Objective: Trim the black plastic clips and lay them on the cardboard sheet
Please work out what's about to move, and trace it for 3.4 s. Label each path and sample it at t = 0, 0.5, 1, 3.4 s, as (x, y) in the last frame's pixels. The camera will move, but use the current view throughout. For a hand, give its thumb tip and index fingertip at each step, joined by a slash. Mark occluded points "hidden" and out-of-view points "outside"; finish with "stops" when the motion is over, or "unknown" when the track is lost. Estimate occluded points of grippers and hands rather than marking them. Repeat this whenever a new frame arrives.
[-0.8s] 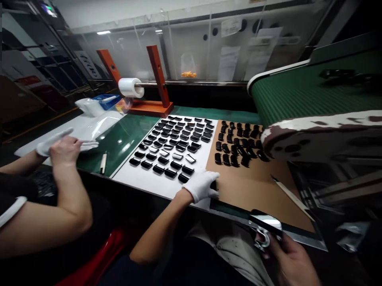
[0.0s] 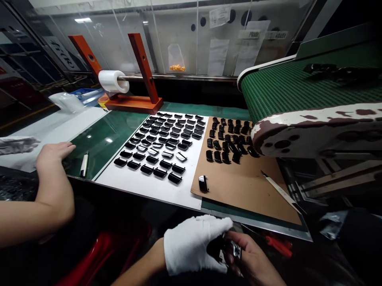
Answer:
black plastic sprue with attached clips: (230, 250) (216, 242) (216, 262) (256, 236)
left hand: (231, 275)/(234, 228) (219, 257)/(217, 220) outside/(222, 233) (245, 202)/(258, 200)
right hand: (226, 240)/(221, 248) (225, 245)/(220, 240) (208, 233)/(202, 245) (270, 255)/(263, 233)

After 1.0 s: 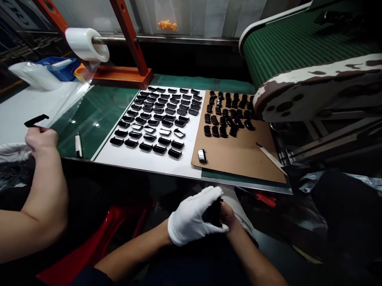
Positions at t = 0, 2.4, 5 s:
black plastic sprue with attached clips: (215, 213) (251, 188) (217, 230)
glossy black plastic clip: hidden (228, 150) (213, 160)
left hand: (225, 229)/(221, 190) (245, 158)/(257, 155) (217, 238)/(218, 223)
right hand: (208, 194)/(202, 204) (262, 200)/(256, 185) unknown

